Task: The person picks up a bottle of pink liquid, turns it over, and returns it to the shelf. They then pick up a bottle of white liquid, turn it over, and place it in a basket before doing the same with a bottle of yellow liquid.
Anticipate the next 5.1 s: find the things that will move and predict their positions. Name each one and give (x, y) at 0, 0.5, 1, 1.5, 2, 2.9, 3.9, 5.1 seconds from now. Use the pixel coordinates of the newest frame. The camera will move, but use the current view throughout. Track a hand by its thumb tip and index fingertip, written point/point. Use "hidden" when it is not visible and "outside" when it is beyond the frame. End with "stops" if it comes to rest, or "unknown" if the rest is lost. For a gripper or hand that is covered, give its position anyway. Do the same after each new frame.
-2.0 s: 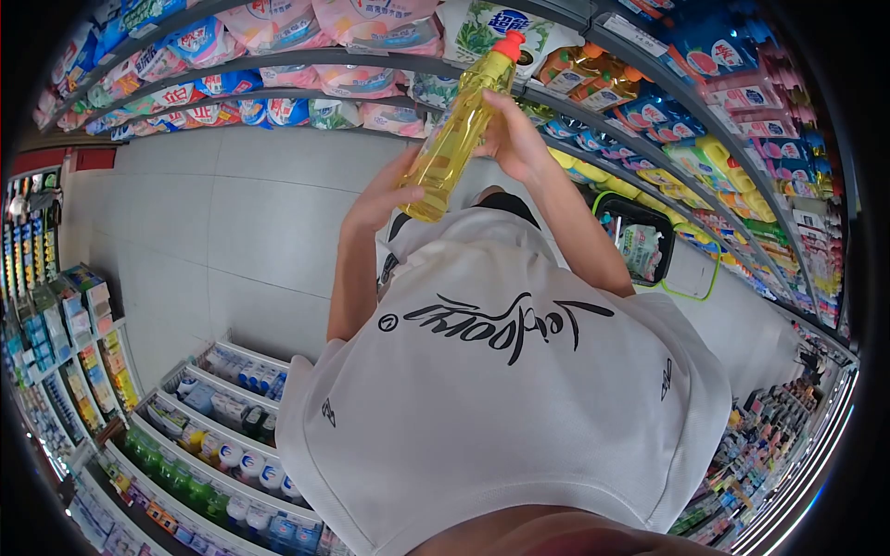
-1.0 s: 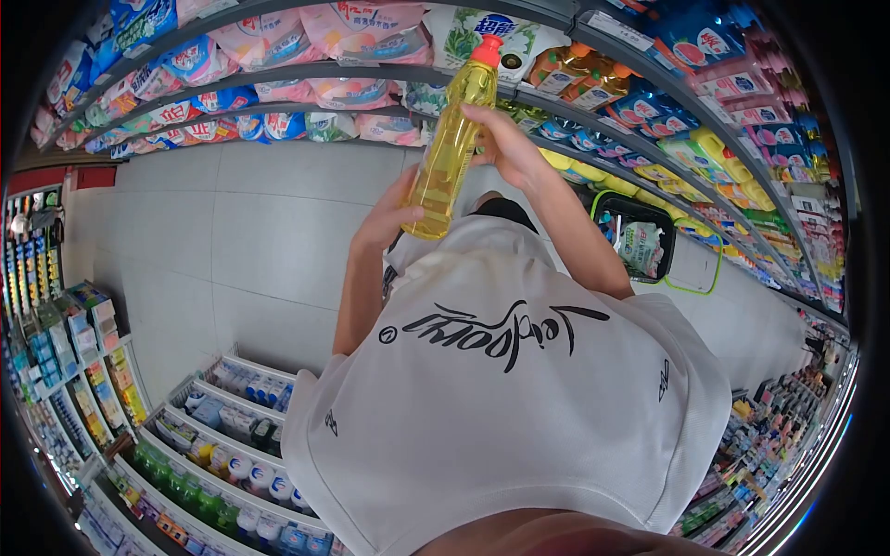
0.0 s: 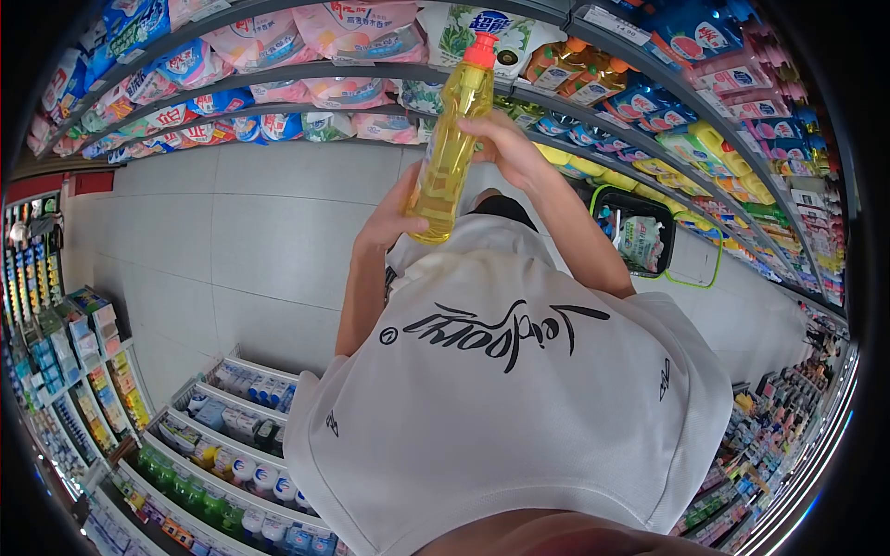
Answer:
yellow dish soap bottle with red pump: (452, 146) (450, 150) (453, 149) (459, 153) (458, 156) (461, 152) (472, 169) (475, 160)
left hand: (430, 225)/(435, 161) (434, 239)/(431, 154) (441, 220)/(436, 165) (445, 206)/(447, 181) (444, 203)/(447, 185) (450, 222)/(435, 160) (468, 223)/(442, 180) (480, 239)/(427, 166)
right hand: (458, 119)/(444, 115) (452, 145)/(434, 114) (466, 111)/(444, 114) (475, 108)/(450, 118) (474, 111)/(448, 123) (500, 90)/(459, 96) (513, 100)/(469, 111) (524, 87)/(482, 85)

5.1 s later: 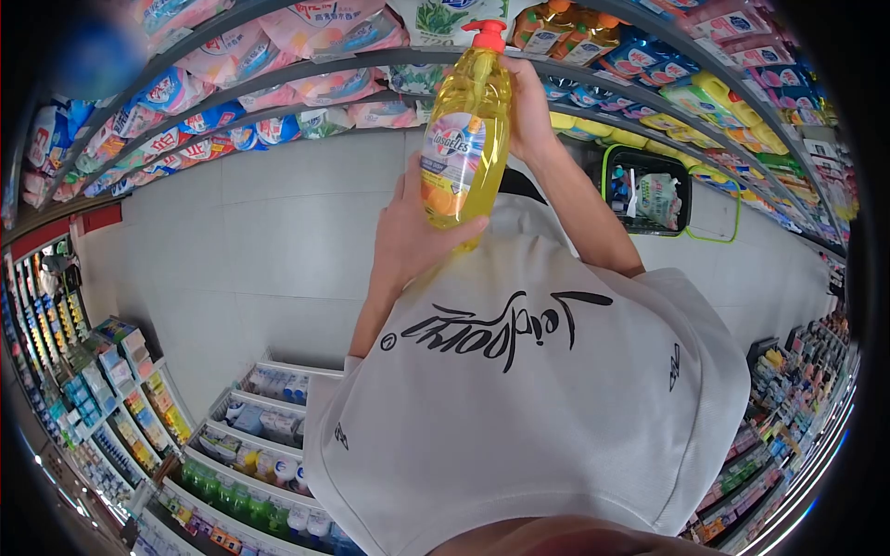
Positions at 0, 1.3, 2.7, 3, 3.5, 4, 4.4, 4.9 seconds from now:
yellow dish soap bottle with red pump: (466, 142) (459, 159) (476, 162) (472, 169) (463, 160) (468, 153) (467, 159) (451, 170)
left hand: (482, 224)/(418, 155) (474, 219)/(411, 180) (489, 222)/(436, 183) (449, 154)/(469, 160) (457, 152)/(458, 145) (468, 151)/(459, 139) (453, 141)/(465, 144) (423, 142)/(463, 157)
right hand: (506, 56)/(461, 61) (466, 84)/(449, 92) (480, 91)/(465, 96) (468, 94)/(456, 99) (479, 110)/(485, 108) (483, 104)/(487, 95) (486, 86)/(494, 92) (486, 93)/(484, 74)

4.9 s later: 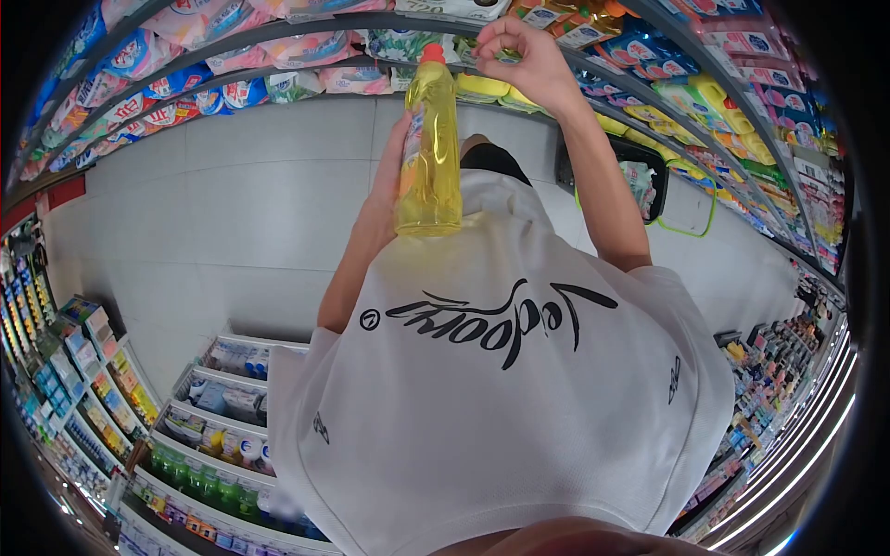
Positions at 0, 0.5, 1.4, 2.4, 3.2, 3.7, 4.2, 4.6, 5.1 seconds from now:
yellow dish soap bottle with red pump: (430, 145) (439, 152) (436, 163) (429, 163) (424, 163) (415, 146) (410, 143) (406, 135) (402, 131)
left hand: (401, 112)/(444, 131) (422, 126)/(446, 133) (418, 136)/(443, 144) (413, 140)/(438, 149) (407, 139)/(432, 144) (400, 133)/(422, 136) (400, 142)/(407, 126) (410, 147)/(394, 115) (414, 141)/(386, 122)
right hand: (478, 65)/(478, 45) (444, 68)/(420, 30) (463, 87)/(437, 59) (459, 112)/(433, 82) (459, 85)/(448, 34) (483, 61)/(466, 47) (430, 129)/(416, 104) (424, 164)/(406, 124) (421, 148)/(409, 128)

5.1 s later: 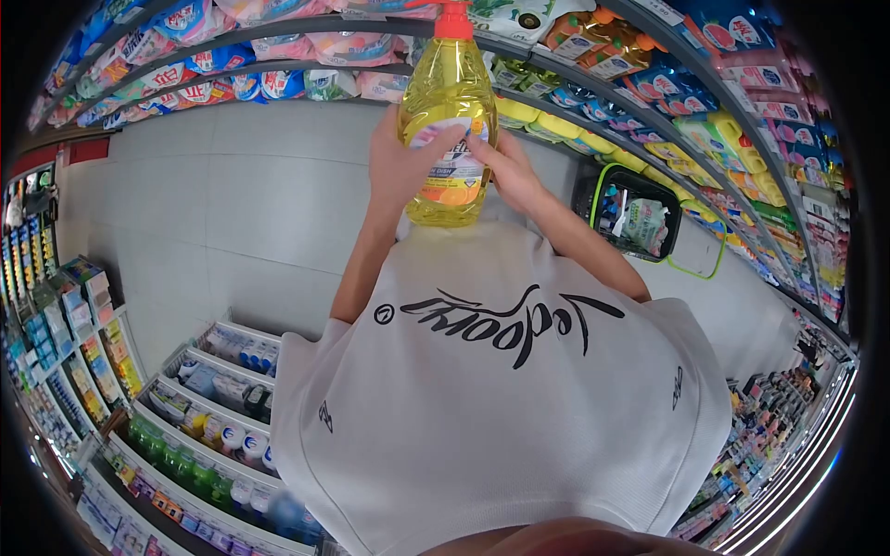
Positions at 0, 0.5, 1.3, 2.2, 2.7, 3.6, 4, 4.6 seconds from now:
yellow dish soap bottle with red pump: (448, 122) (461, 120) (546, 144) (559, 149) (564, 148) (569, 152) (560, 153) (551, 146)
left hand: (460, 131)/(434, 112) (467, 132)/(438, 113) (498, 138)/(501, 129) (532, 158)/(546, 143) (526, 134)/(534, 124) (532, 137)/(543, 130) (521, 137)/(536, 132) (508, 113)/(519, 98)
right hand: (464, 140)/(453, 123) (485, 117)/(466, 108) (526, 129)/(522, 164) (545, 137)/(535, 171) (551, 141)/(541, 170) (554, 146)/(542, 175) (543, 145)/(535, 174) (540, 135)/(525, 166)

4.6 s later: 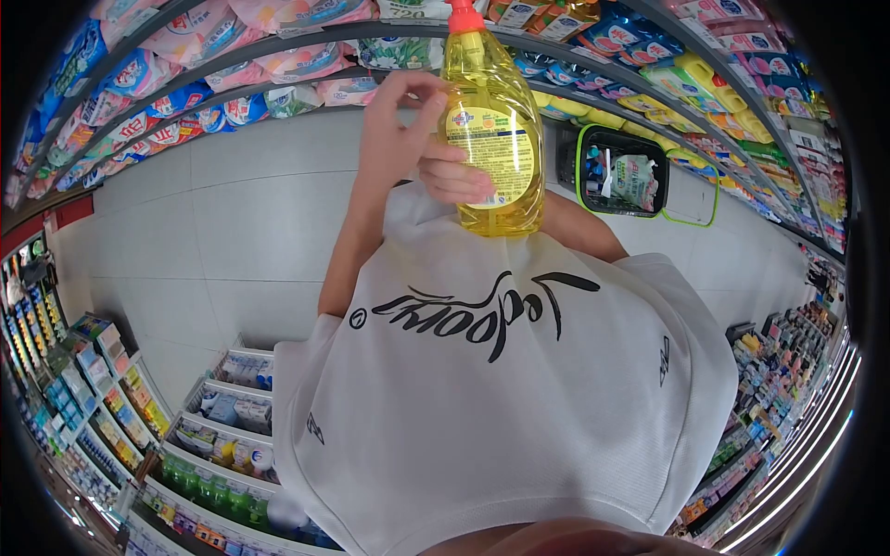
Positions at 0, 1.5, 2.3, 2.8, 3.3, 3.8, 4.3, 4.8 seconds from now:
yellow dish soap bottle with red pump: (491, 126) (585, 187) (588, 206) (595, 208) (575, 205) (577, 205) (571, 206) (579, 215)
left hand: (440, 102)/(449, 85) (590, 170)/(581, 139) (594, 194)/(588, 165) (614, 204)/(613, 172) (602, 201)/(601, 177) (592, 197)/(592, 173) (588, 199)/(578, 174) (587, 203)/(580, 177)
right hand: (477, 118)/(467, 154) (565, 173)/(539, 186) (571, 211)/(551, 215) (571, 210)/(557, 207) (552, 181)/(548, 177) (566, 204)/(563, 198) (574, 190)/(569, 181) (619, 137)/(580, 123)

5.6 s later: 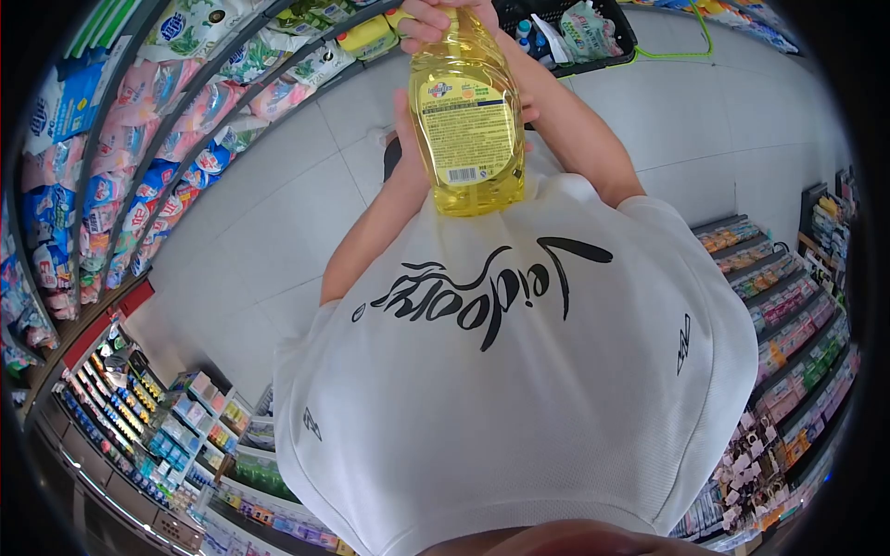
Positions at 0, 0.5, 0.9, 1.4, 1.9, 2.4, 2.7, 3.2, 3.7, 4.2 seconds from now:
yellow dish soap bottle with red pump: (466, 104) (480, 101) (494, 99) (499, 94) (499, 95) (491, 92) stops
left hand: (404, 80)/(498, 77) (484, 82)/(547, 91) (494, 80)/(555, 95) (492, 74)/(562, 96) (489, 74)/(559, 95) (479, 72)/(556, 91) (487, 72)/(558, 93) (482, 68)/(559, 90) stops

